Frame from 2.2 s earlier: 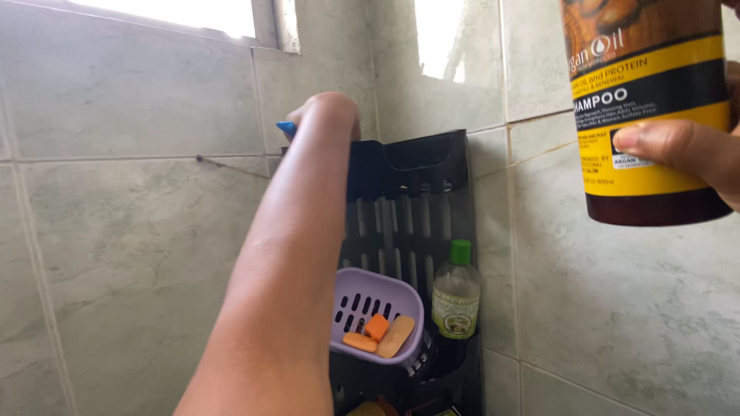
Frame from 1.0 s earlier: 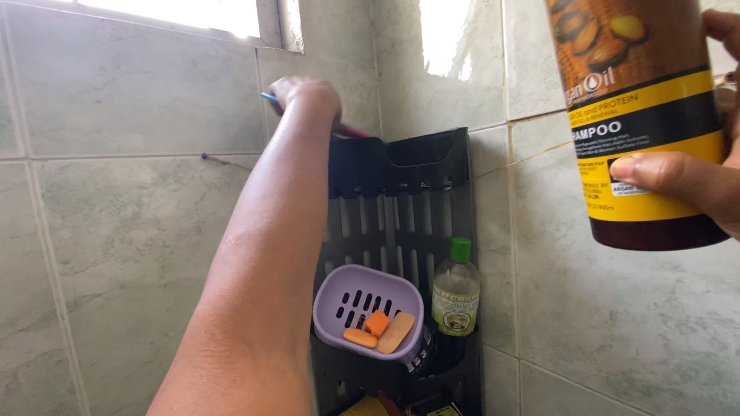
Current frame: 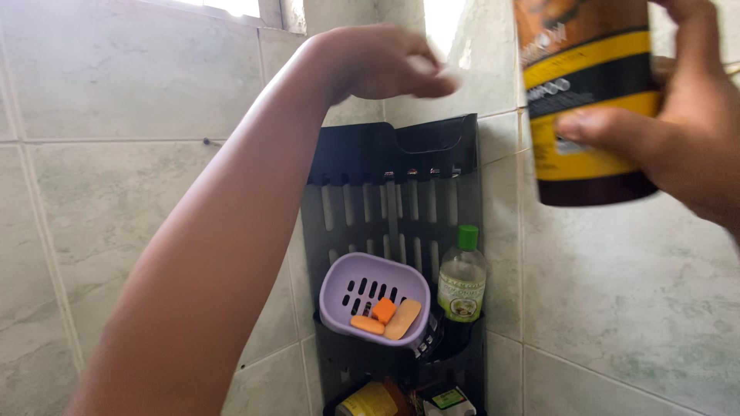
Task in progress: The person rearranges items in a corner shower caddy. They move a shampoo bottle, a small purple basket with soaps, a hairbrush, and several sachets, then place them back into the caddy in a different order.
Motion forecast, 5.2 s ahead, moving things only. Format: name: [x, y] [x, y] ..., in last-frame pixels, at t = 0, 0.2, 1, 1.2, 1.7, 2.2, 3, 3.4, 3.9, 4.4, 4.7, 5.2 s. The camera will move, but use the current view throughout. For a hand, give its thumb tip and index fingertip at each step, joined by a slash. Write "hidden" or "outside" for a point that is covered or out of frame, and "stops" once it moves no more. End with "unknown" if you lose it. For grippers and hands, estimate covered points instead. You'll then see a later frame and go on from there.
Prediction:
argan oil shampoo pump bottle: [584, 52] [520, 40] [261, 150] [252, 168] [222, 146] [140, 128] [169, 167] [83, 204] [131, 197] [453, 257] [570, 328] [737, 406]
small bottle with green cap: [461, 287] [461, 287] [461, 287] [458, 292] [462, 286] [514, 228] [432, 61] [452, 82] [437, 151] stops
blue and red toothbrushes: [320, 135] [279, 129] [279, 129] [279, 129] [279, 129] [279, 129] [279, 129] [279, 129] hidden hidden hidden hidden
left hand: [454, 89]/[427, 63] [509, 35]/outside [294, 134]/[265, 120] [288, 154]/[264, 140] [266, 162]/[185, 97] [193, 177]/[79, 71] [204, 227]/[112, 121] [129, 258]/[17, 156] [182, 237]/[89, 156] [489, 336]/[401, 211] [539, 406]/[493, 294] [353, 293]/[330, 283]
right hand: [568, 125]/[635, 0] [491, 99]/outside [454, 272]/[479, 231] [443, 293]/[481, 226] [450, 287]/[482, 233] [508, 219]/[554, 163] [403, 40]/outside [419, 87]/[472, 12] [427, 150]/[445, 91] [468, 353]/[480, 241] [548, 355]/[555, 282] outside/[708, 376]

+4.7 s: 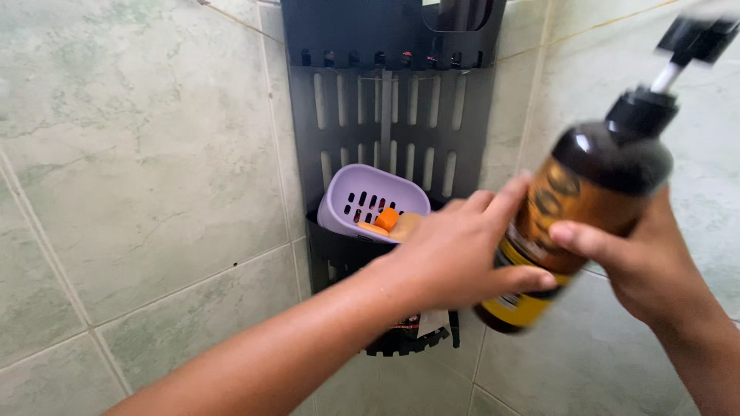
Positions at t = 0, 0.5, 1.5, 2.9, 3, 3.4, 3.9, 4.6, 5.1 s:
argan oil shampoo pump bottle: [584, 208] [678, 287] [670, 304] [642, 302] [644, 299] [588, 297] [478, 252] [461, 241] [475, 241]
purple soap basket: [373, 205] [373, 205] [419, 178] [422, 207] stops
left hand: [543, 276]/[507, 177] [346, 187]/[319, 177] [355, 155]/[347, 172] [340, 224]/[327, 220] [340, 221]/[326, 213] [341, 203]/[327, 186] [340, 196]/[326, 182] [340, 193]/[344, 178] [331, 194]/[322, 190]
right hand: [559, 232]/[574, 165] [662, 304]/[659, 265] [664, 330]/[644, 305] [629, 317]/[635, 264] [626, 314]/[638, 252] [575, 313]/[593, 222] [469, 251]/[487, 204] [448, 234]/[471, 186] [459, 239]/[484, 186]

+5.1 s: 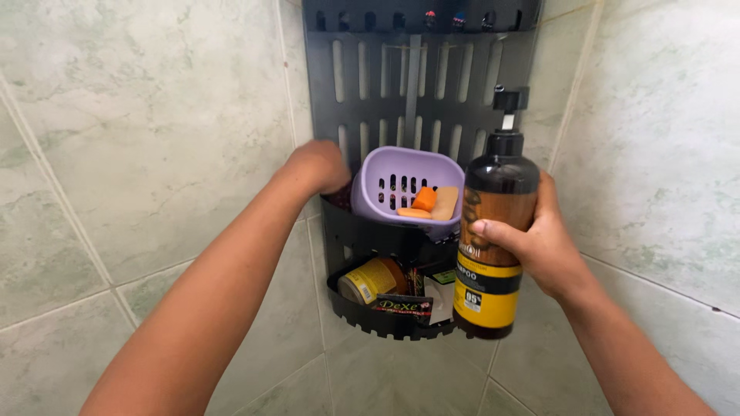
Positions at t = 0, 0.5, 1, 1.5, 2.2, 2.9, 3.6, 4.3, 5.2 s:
argan oil shampoo pump bottle: [495, 231] [483, 242] [481, 243] [590, 204] [467, 167] [427, 152] [418, 162] stops
purple soap basket: [410, 191] [410, 191] [419, 196] [424, 124] [191, 353] [203, 383] [188, 396] outside outside
black Dexe sachet: [401, 307] [401, 307] [401, 307] [401, 307] [401, 307] [401, 307] [401, 307] [392, 307] [394, 269]
left hand: [346, 172]/[337, 167] [344, 197]/[343, 192] [387, 166]/[362, 178] [361, 83]/[350, 110] [165, 284]/[180, 293] [162, 323]/[172, 323] [161, 321]/[169, 333] [196, 349]/[208, 350] [257, 341]/[264, 333]
right hand: [477, 228]/[511, 170] [465, 240]/[499, 181] [467, 239]/[496, 184] [582, 213]/[606, 151] [444, 180]/[474, 77] [395, 140]/[438, 73] [436, 229]/[439, 212] [396, 313]/[393, 298] [402, 258]/[403, 230]

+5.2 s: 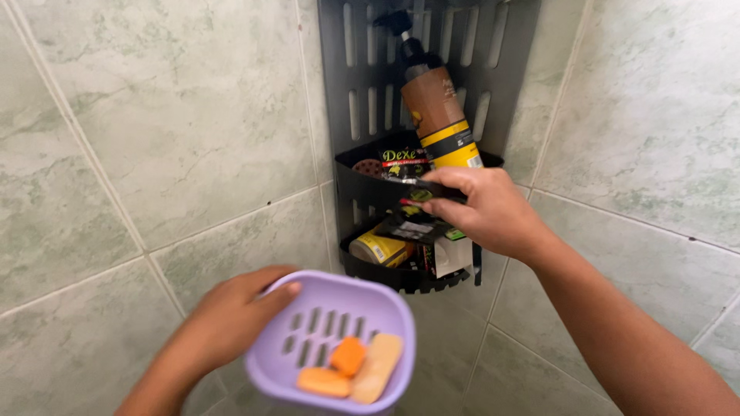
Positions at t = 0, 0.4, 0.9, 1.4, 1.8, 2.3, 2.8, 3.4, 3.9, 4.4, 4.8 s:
purple soap basket: [332, 340] [371, 328] [343, 373] [281, 389] [285, 374] [292, 367] [348, 340] [306, 359] [290, 365] [286, 372] [286, 379]
black Dexe sachet: [419, 214] [374, 270] [338, 368] [286, 391] [287, 378] [297, 364] hidden hidden hidden hidden hidden
black Dexe sachet: [402, 163] [402, 163] [402, 163] [402, 163] [401, 161] [339, 143] [344, 330] [308, 359] [292, 367] [286, 374] [287, 381]
small orange box: hidden hidden hidden hidden hidden [386, 168] [386, 168] [386, 168] [373, 140] [366, 123] [380, 146]
left hand: [295, 285]/[296, 282] [326, 282]/[338, 290] [298, 324]/[310, 329] [228, 363]/[237, 361] [227, 361]/[237, 355] [240, 329]/[247, 332] [298, 298]/[312, 305] [259, 332]/[270, 334] [235, 350]/[246, 348] [230, 357]/[239, 356] [235, 355]/[244, 354]
right hand: [428, 202]/[425, 178] [430, 275]/[416, 273] [412, 365]/[368, 358] [405, 160]/[392, 150] [398, 141]/[372, 143] [380, 115]/[358, 125] [388, 345]/[356, 342] [404, 220]/[382, 213] [389, 167]/[356, 128] [376, 133]/[358, 109] [400, 160]/[373, 118]

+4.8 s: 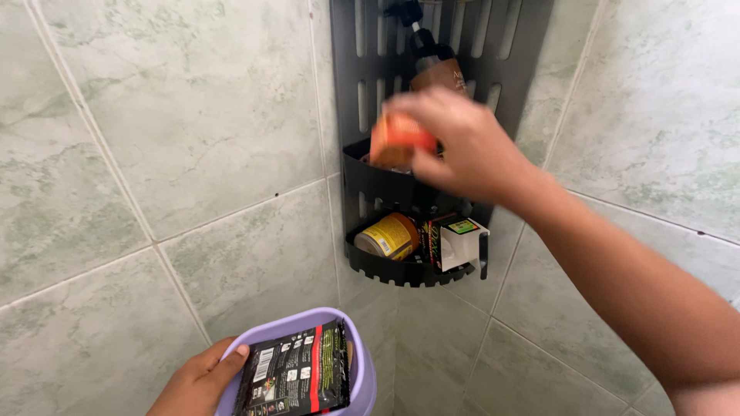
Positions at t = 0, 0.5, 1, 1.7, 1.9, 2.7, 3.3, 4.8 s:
purple soap basket: [296, 370] [323, 371] [325, 363] [312, 361] [304, 362] [314, 351] [354, 331] [324, 339]
black Dexe sachet: [295, 372] [321, 369] [325, 365] [309, 364] [301, 365] [314, 355] [354, 330] [322, 339]
small orange box: [399, 139] [405, 249] [421, 254] stops
clear plastic wrapper: [416, 166] [416, 166] [416, 166] hidden hidden [417, 80] [536, 137] [443, 160]
round brown scalp brush: [378, 163] [378, 163] [378, 163] [378, 163] [378, 163] [378, 163] [378, 163] [399, 97]
left hand: [246, 346]/[254, 345] [277, 338]/[286, 342] [279, 335]/[284, 338] [257, 350]/[267, 347] [251, 354]/[260, 350] [265, 341]/[273, 336] [305, 314]/[314, 314] [273, 321]/[279, 322]
right hand: [418, 153]/[393, 110] [423, 257]/[401, 240] [419, 244]/[403, 226] [413, 172]/[412, 171] [409, 170]/[409, 167] [436, 32]/[470, 18] [567, 64]/[551, 79] [395, 113]/[414, 75]

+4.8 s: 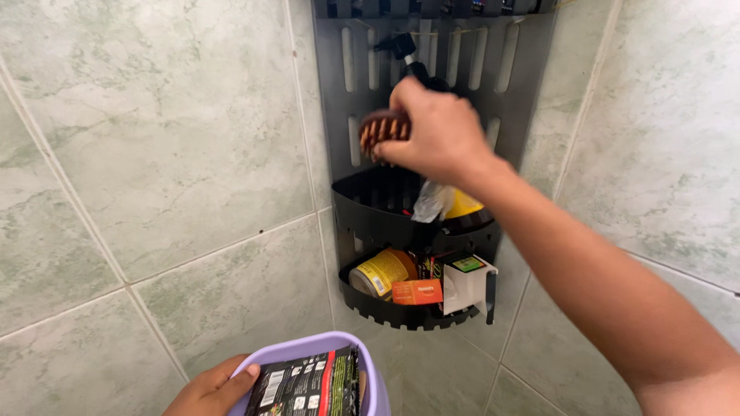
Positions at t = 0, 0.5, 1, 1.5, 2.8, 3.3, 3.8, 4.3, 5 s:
purple soap basket: [310, 384] [313, 390] [305, 281] [350, 158] [379, 194] [367, 194] [379, 198] stops
black Dexe sachet: [305, 387] [310, 393] [300, 264] [353, 137] [392, 179] [400, 182] [410, 186] [429, 188] [429, 188]
clear plastic wrapper: [432, 201] [475, 341] [486, 352] [556, 389] [520, 309] [411, 218] [456, 211] [511, 187] [555, 277]
round brown scalp brush: [384, 134] [409, 273] [429, 285] [486, 306] [487, 209] [368, 160] [375, 169] [394, 174] [394, 174]
left hand: [255, 364]/[264, 363] [268, 357]/[279, 360] [250, 242]/[260, 266] [294, 138]/[298, 155] [351, 140]/[335, 181] [346, 169]/[306, 162] [369, 192]/[343, 156] [515, 226]/[482, 181] [497, 305]/[510, 290]
right hand: [381, 150]/[401, 111] [410, 288]/[403, 249] [429, 299]/[425, 258] [483, 325]/[479, 277] [478, 225]/[487, 186] [369, 164]/[378, 137] [407, 175]/[388, 159] [520, 162]/[522, 131] [586, 270]/[563, 244]

